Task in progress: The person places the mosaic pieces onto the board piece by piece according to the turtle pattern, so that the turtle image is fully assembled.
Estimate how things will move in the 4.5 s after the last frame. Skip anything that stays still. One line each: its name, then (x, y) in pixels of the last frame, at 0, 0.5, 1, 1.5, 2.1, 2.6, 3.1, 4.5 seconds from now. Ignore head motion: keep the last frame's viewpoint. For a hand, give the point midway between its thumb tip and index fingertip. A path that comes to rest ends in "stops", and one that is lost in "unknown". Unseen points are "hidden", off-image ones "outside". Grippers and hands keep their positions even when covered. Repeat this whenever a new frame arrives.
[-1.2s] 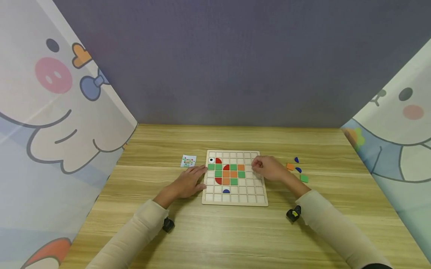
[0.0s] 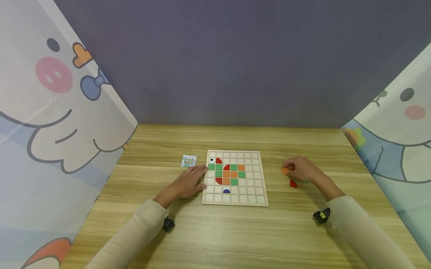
orange square tile: (285, 171) (284, 171) (275, 168) (263, 171) (249, 176) (245, 180) stops
right hand: (288, 172) (287, 173) (278, 168) (265, 172) (251, 177) (246, 181) (245, 183) (272, 174)

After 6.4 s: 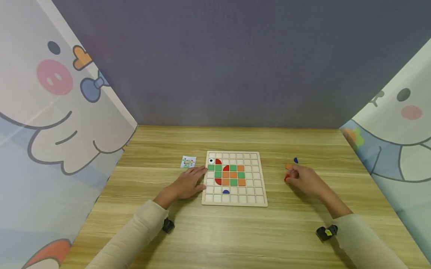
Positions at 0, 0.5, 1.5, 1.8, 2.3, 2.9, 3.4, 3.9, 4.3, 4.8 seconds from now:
red quarter-circle tile: (287, 179) (273, 171) (249, 167) stops
right hand: (290, 181) (275, 171) (248, 167) (248, 168) (248, 170) (261, 165) (283, 161) (292, 166) (293, 169) (288, 166)

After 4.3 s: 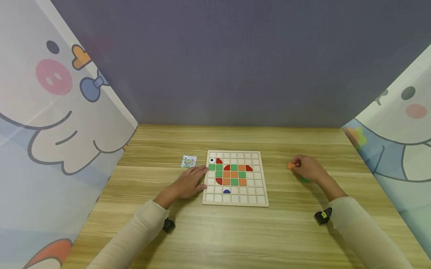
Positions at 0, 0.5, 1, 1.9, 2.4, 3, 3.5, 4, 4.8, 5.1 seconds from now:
orange square tile: (291, 166) (286, 166) (272, 170) (254, 175) (250, 175) stops
right hand: (295, 169) (289, 166) (274, 170) (255, 175) (250, 175) (259, 174) (283, 170) (299, 174) (307, 181) (308, 182)

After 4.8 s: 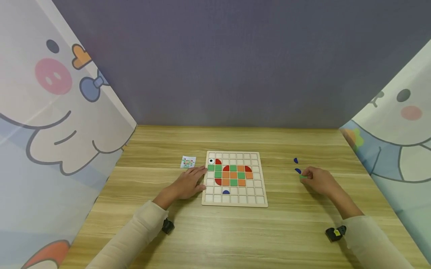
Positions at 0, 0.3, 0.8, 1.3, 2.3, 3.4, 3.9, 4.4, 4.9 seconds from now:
green square tile: (303, 177) (303, 177) (298, 177) (290, 175) (269, 176) (253, 183) stops
right hand: (306, 181) (307, 182) (302, 178) (293, 173) (272, 175) (253, 182) (251, 184) (257, 176) (274, 169)

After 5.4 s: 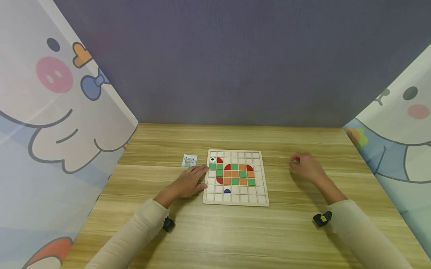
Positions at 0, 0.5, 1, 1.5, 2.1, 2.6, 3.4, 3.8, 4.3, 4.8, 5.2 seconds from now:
blue semicircle tile: hidden hidden hidden hidden hidden (277, 171) (259, 174) stops
right hand: (293, 164) (301, 168) (301, 170) (300, 172) (295, 170) (280, 171) (261, 176) (260, 176) (262, 176) (268, 172) (283, 160)

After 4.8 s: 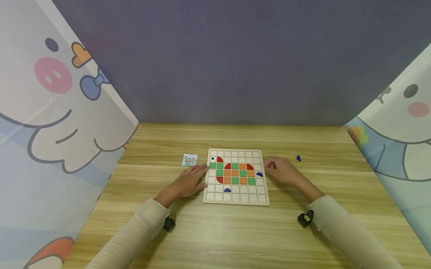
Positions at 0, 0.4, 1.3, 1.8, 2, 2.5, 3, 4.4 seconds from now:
blue semicircle tile: (299, 158) (299, 158) (299, 158) (299, 158) (296, 160) (290, 163) (270, 170) hidden
right hand: (268, 171) (283, 159) (301, 159) (304, 160) (304, 160) (294, 163) (273, 171) unknown

